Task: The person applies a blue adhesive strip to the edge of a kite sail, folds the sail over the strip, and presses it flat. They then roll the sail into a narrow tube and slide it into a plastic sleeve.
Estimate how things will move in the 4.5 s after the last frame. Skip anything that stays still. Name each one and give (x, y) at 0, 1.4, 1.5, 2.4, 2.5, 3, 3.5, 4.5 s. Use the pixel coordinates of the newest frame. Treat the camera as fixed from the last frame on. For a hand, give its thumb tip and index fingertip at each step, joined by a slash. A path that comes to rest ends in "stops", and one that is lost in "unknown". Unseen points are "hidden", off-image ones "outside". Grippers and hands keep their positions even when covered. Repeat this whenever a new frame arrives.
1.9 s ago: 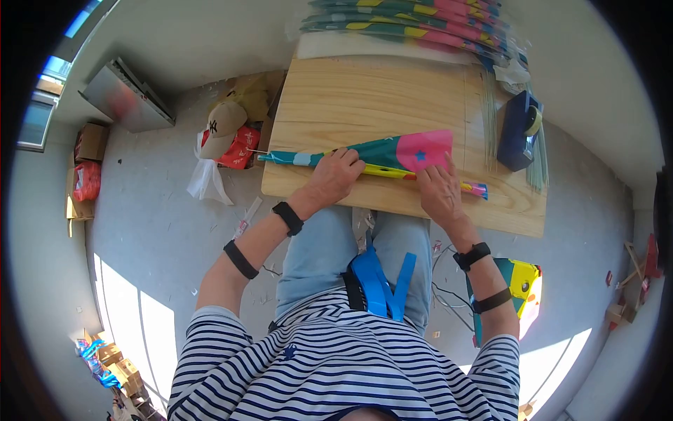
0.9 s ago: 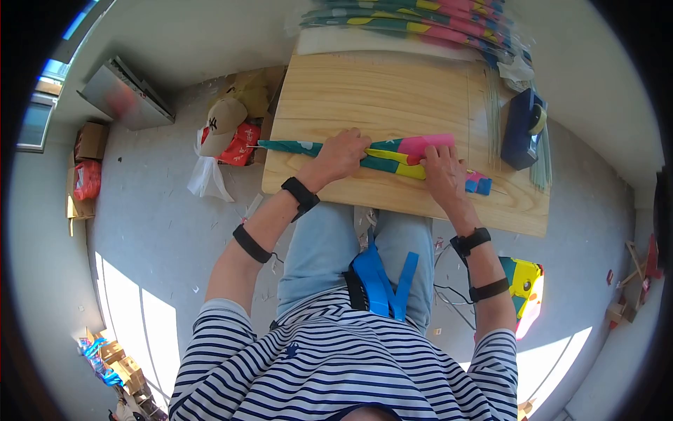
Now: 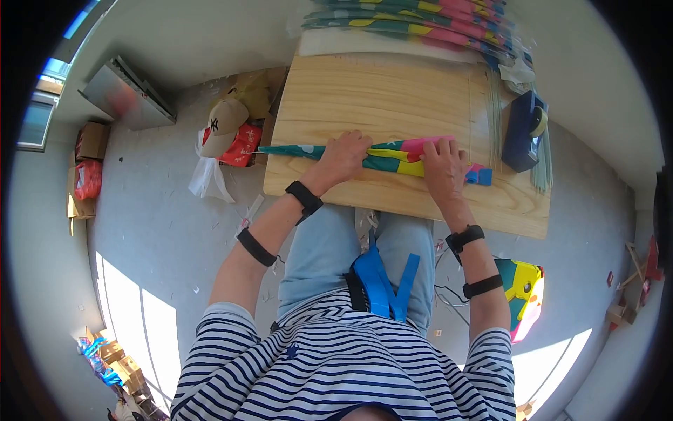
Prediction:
left hand: (363, 155)/(363, 149) (325, 175)/(319, 138) (345, 184)/(341, 144) (404, 201)/(398, 163) (403, 202)/(399, 163) (410, 208)/(402, 163) (413, 211)/(415, 168) (417, 212)/(411, 162)
right hand: (421, 156)/(427, 148) (390, 189)/(411, 153) (389, 189)/(412, 153) (445, 143)/(445, 127) (443, 144)/(442, 136) (444, 181)/(438, 175) (445, 178)/(439, 171) (442, 196)/(445, 178)

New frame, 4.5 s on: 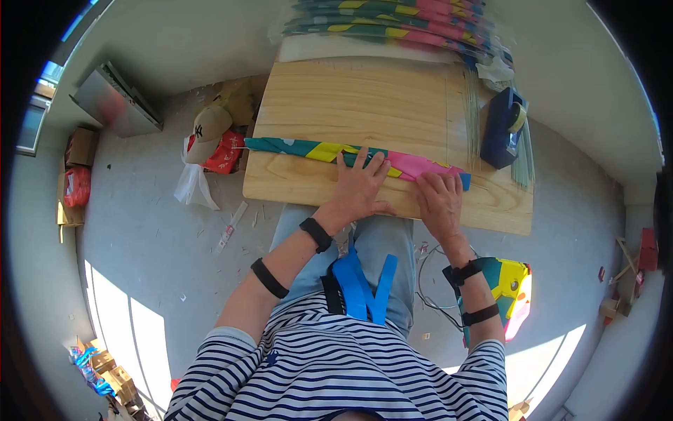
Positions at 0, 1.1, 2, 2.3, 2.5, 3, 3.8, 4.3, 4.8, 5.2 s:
green, yellow and pink kite: (360, 157) (359, 157) (355, 128) (397, 113) (454, 110) (536, 144) (507, 115) (508, 91) (487, 69) (539, 96)
clear plastic sleeve: hidden hidden hidden hidden hidden hidden (405, 51) (414, 55) (442, 86) (488, 78)
left hand: (393, 211)/(386, 161) (389, 211)/(385, 163) (385, 202)/(384, 185) (401, 196)/(409, 179) (436, 191)/(444, 181) (447, 78)/(448, 70) (455, 73)/(454, 72) (474, 60)/(469, 61) (433, 70)/(435, 68) (423, 73)/(422, 66)
right hand: (418, 194)/(421, 176) (407, 152)/(405, 143) (388, 185)/(395, 181) (412, 179)/(415, 169) (448, 172)/(445, 161) (511, 192)/(508, 182) (492, 159)/(489, 149) (494, 127)/(490, 116) (480, 88)/(479, 81) (531, 107)/(529, 98)

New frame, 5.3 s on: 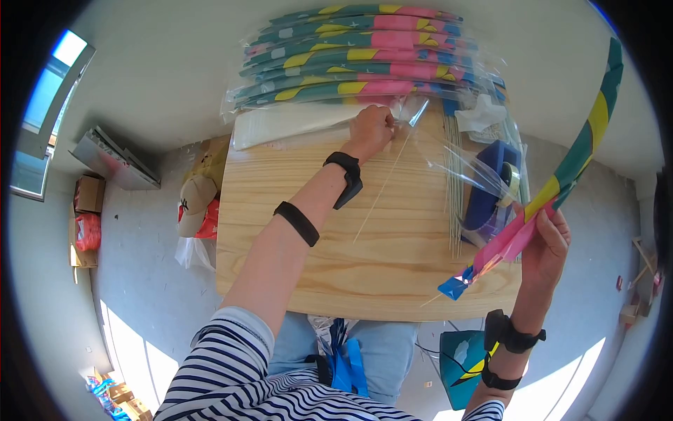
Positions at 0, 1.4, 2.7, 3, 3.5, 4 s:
green, yellow and pink kite: (551, 193) (578, 387) outside outside (545, 18) (361, 238)
clear plastic sleeve: (468, 168) (558, 243) (575, 304) (553, 350) (309, 190) (280, 203)
thin pale stick: (379, 192) (382, 216) hidden hidden hidden hidden
left hand: (392, 133)/(389, 124) (390, 185)/(380, 182) (493, 205)/(513, 192) (464, 253)/(466, 250) (275, 227)/(276, 232) (308, 242)/(310, 258)
right hand: (544, 214)/(541, 196) (603, 382)/(601, 373) unknown

